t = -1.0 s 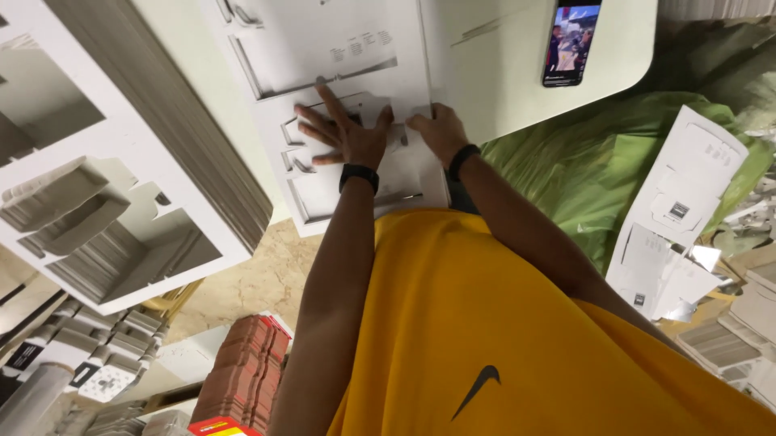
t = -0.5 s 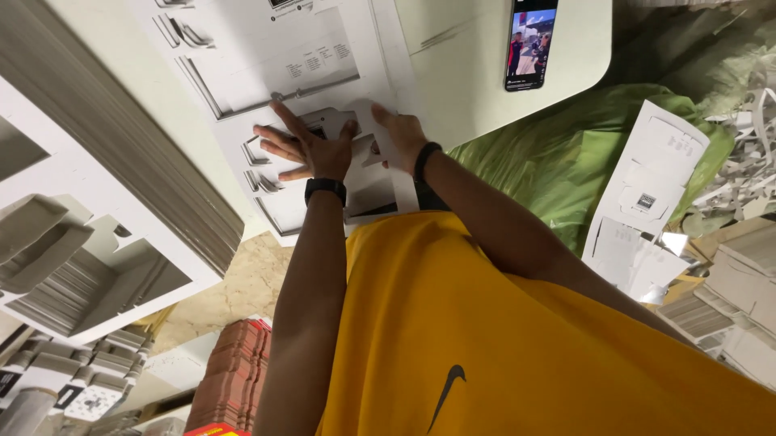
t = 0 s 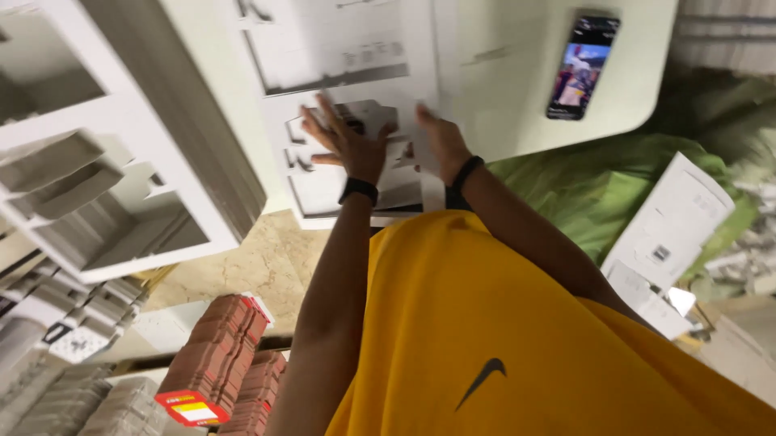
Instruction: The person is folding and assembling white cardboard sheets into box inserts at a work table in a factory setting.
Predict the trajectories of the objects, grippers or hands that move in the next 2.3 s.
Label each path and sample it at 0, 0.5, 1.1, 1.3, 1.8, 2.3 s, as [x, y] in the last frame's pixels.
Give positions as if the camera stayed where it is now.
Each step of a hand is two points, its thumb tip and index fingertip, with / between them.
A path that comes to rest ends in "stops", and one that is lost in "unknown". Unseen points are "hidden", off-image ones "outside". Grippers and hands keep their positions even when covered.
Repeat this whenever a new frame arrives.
white die-cut cardboard frame: [339, 92] [338, 92] [347, 62] [326, 148] [47, 205] outside
left hand: [390, 128]/[318, 94] [304, 112]/[284, 89] [289, 123]/[275, 86] [306, 199]/[292, 134] outside outside
right hand: [417, 105]/[410, 126] [404, 116]/[404, 132] [435, 97]/[444, 79] [385, 109]/[410, 19] [176, 177]/[136, 151] [2, 188]/outside

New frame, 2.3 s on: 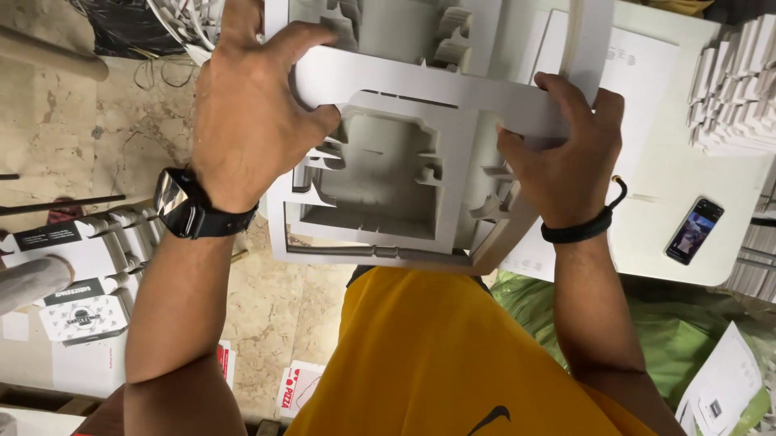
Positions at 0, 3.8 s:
white die-cut cardboard frame: [424, 85] [399, 102]
right hand: [505, 132]/[541, 80] [725, 270]/[742, 262]

